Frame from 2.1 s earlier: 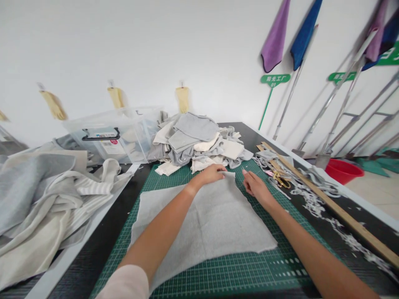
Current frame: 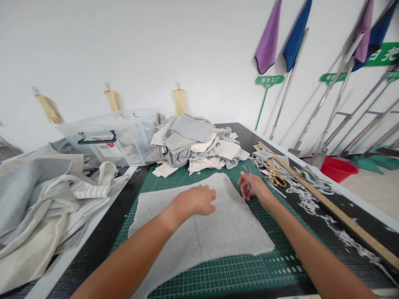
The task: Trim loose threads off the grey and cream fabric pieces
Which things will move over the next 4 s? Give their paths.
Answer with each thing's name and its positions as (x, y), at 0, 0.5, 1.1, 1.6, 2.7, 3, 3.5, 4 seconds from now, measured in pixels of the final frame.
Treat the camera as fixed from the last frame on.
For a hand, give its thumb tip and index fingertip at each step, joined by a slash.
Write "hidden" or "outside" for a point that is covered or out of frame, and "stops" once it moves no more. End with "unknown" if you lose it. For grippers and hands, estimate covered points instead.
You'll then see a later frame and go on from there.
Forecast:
grey fabric piece: (199, 226) (194, 229) (186, 246) (189, 259) (203, 257) stops
blue thread snips: (249, 180) (245, 189) (242, 194) hidden (244, 181) (243, 180) (242, 186) hidden
left hand: (215, 209)/(215, 199) (189, 223)/(187, 215) (173, 241)/(174, 238) (197, 203)/(199, 205) (234, 185)/(233, 184) (231, 182)/(231, 181) (230, 178)/(232, 178) (229, 177)/(231, 178)
right hand: (240, 172)/(240, 183) (237, 183)/(243, 197) (234, 187)/(242, 203) unknown

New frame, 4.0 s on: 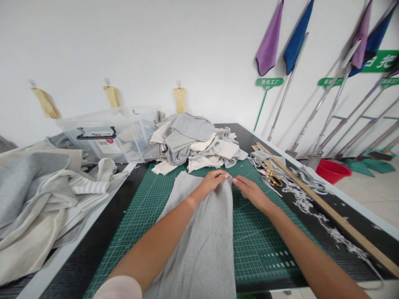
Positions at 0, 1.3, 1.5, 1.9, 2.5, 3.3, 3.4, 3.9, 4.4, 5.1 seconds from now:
grey fabric piece: (199, 252) (200, 252) (200, 252) (200, 252) (200, 240) (179, 152) (161, 157) (39, 216) (74, 248) (108, 260)
blue thread snips: hidden (233, 181) (233, 181) (235, 182) (237, 180) (238, 187) stops
left hand: (229, 175)/(230, 177) (228, 179)/(231, 179) (229, 179)/(231, 179) (229, 178)/(230, 179) (227, 163)/(228, 162) (64, 27)/(60, 25) (40, 20)/(36, 18) (40, 7)/(57, 21) unknown

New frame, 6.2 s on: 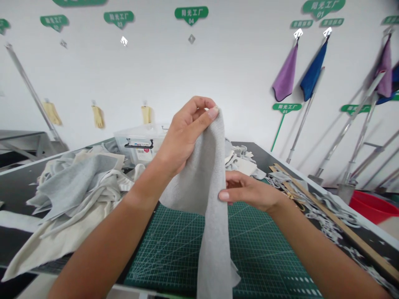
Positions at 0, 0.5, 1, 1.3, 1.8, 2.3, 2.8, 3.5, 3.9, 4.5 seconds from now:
grey fabric piece: (206, 191) (199, 170) (196, 162) (199, 165) (211, 165) (219, 171) (237, 170) (246, 160) (246, 144) (266, 215)
left hand: (217, 108)/(215, 110) (164, 98)/(162, 103) (159, 104)/(158, 109) (152, 108)/(149, 111) (148, 114)/(144, 118) (152, 124)/(150, 126) (170, 139)/(169, 139) (171, 121)/(170, 119) (165, 102)/(163, 99) (235, 185)/(232, 156)
right hand: (223, 200)/(216, 197) (246, 177)/(239, 176) (257, 175)/(261, 177) (267, 169)/(267, 170) (274, 170)/(268, 161) (286, 159)/(287, 150) (307, 148)/(315, 142) (323, 133)/(328, 128) (329, 113)/(335, 109) (270, 143)/(275, 144)

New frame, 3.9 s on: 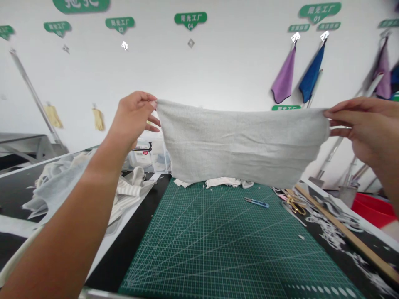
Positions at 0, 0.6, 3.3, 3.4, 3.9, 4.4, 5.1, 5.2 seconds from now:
grey fabric piece: (240, 147) (257, 222) (76, 183) (74, 188) (69, 196) stops
cream fabric piece: hidden hidden (249, 155) (251, 150) (220, 193) (208, 206) (207, 203) (208, 203)
left hand: (160, 105)/(159, 102) (231, 189)/(228, 159) (109, 177)/(108, 173) (116, 172)/(112, 166) (202, 194)/(211, 195) (204, 202)/(208, 205) (206, 203)/(213, 206) (206, 203)/(213, 206)
right hand: (326, 115)/(332, 111) (266, 146)/(271, 147) (261, 144)/(259, 144) (268, 138)/(267, 136) (237, 188)/(234, 185) (226, 209)/(224, 206) (215, 217)/(215, 209) (217, 216)/(215, 208)

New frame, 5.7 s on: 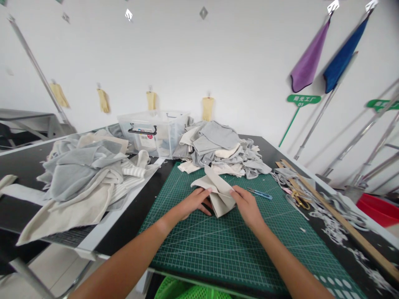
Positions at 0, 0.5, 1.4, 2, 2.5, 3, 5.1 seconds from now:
cream fabric piece: (216, 192) (218, 191) (219, 200) (221, 208) (224, 186) (232, 189) (223, 235)
left hand: (212, 189)/(215, 193) (193, 190)/(191, 183) (189, 188)/(192, 178) (196, 187)/(194, 180) (197, 168)/(200, 167) (187, 167)/(191, 163) (188, 186)/(182, 188)
right hand: (232, 191)/(231, 198) (247, 190)/(248, 189) (241, 196)/(242, 198) (243, 199)/(241, 201) (254, 178)/(247, 174) (270, 217)/(262, 206) (263, 193)/(263, 189)

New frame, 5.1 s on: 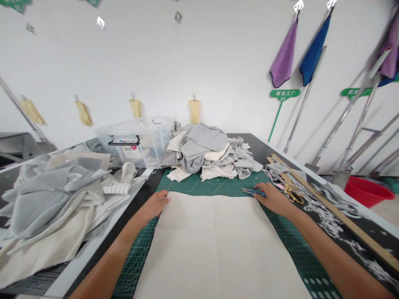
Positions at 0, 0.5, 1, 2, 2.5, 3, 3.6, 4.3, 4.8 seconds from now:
blue thread snips: (254, 192) (245, 178) (180, 184) (184, 183) (181, 185) (184, 186) (186, 187) (184, 188) (182, 188)
left hand: (175, 198)/(168, 201) (178, 189)/(177, 191) (173, 190)/(174, 194) (170, 188)/(173, 191) (170, 190)/(173, 193) (171, 191)/(174, 194) (172, 190)/(175, 192) (172, 189)/(176, 191) (173, 190)/(177, 189)
right hand: (255, 193)/(255, 189) (236, 184)/(241, 185) (179, 182)/(178, 186) (181, 181)/(182, 190) (180, 185)/(183, 194) (174, 190)/(182, 193) (176, 189)/(184, 196) (176, 191)/(182, 196) (175, 192)/(180, 195)

